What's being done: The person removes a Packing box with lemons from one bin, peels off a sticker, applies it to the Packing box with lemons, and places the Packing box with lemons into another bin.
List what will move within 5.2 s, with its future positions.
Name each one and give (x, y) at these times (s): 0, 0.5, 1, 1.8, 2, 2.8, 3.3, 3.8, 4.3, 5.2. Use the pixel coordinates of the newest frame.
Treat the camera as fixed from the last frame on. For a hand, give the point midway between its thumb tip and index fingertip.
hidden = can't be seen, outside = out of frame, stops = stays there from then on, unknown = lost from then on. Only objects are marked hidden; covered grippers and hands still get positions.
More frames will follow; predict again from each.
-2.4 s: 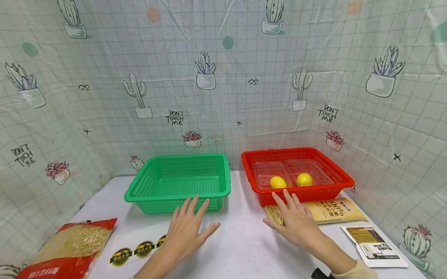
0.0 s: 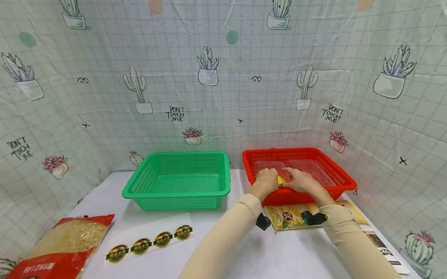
clear plastic box with lemon: (275, 174) (275, 173) (275, 173) (274, 167) (273, 165) (269, 166) (265, 169) (258, 178) (253, 192) (236, 219)
left hand: (276, 180) (275, 180) (273, 180) (275, 170) (275, 167) (262, 158) (249, 160) (240, 171) (233, 182) (216, 198)
right hand: (280, 177) (281, 177) (281, 177) (283, 168) (282, 166) (281, 163) (281, 157) (281, 160) (276, 174) (267, 201)

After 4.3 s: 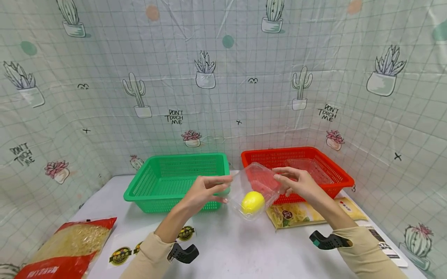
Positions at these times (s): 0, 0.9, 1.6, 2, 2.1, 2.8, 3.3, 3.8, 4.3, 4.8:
clear plastic box with lemon: (252, 191) (237, 218) (234, 229) (233, 231) stops
left hand: (232, 182) (216, 198) (213, 204) (213, 206) (212, 207) (212, 208) (214, 210) (212, 210) (199, 216) (178, 230)
right hand: (274, 173) (266, 199) (260, 213) (260, 217) (259, 218) (256, 219) stops

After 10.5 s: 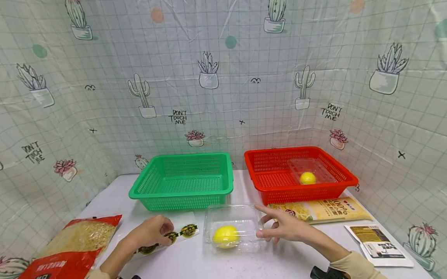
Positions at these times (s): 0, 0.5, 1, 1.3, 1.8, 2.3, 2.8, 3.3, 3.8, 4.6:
white sticker backing sheet: (158, 236) (157, 236) (157, 235) (158, 235) (155, 248) (156, 248) (157, 242) (158, 242) (157, 242) (152, 241)
left hand: (176, 236) (176, 235) (175, 231) (176, 230) (174, 229) (175, 243) (173, 235) (174, 235) (174, 235) (166, 237)
right hand: (257, 217) (257, 218) (258, 217) (257, 217) (257, 217) (257, 217) (257, 217) (245, 218) (187, 227) (170, 233)

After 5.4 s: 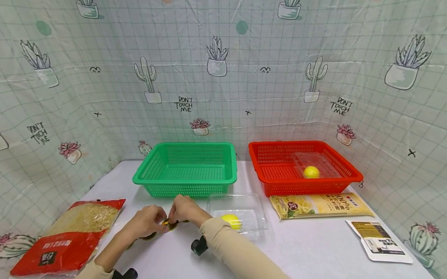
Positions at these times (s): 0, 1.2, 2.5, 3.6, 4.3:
left hand: (170, 224) (170, 219) (168, 227) (170, 213) (168, 210)
right hand: (173, 220) (173, 217) (171, 224) (173, 212) (170, 210)

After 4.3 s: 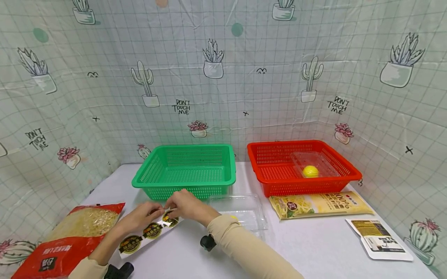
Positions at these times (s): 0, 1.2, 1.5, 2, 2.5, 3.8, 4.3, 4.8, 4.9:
round black and gold sticker: (170, 219) (169, 220) (169, 220) (170, 222) (166, 223) (169, 210) (193, 194) (217, 193) (220, 194)
left hand: (167, 213) (166, 213) (165, 214) (168, 215) (168, 214) (173, 208) (188, 188) (206, 192) (209, 194)
right hand: (170, 213) (170, 212) (171, 212) (173, 215) (169, 215) (176, 202) (201, 185) (225, 185) (228, 187)

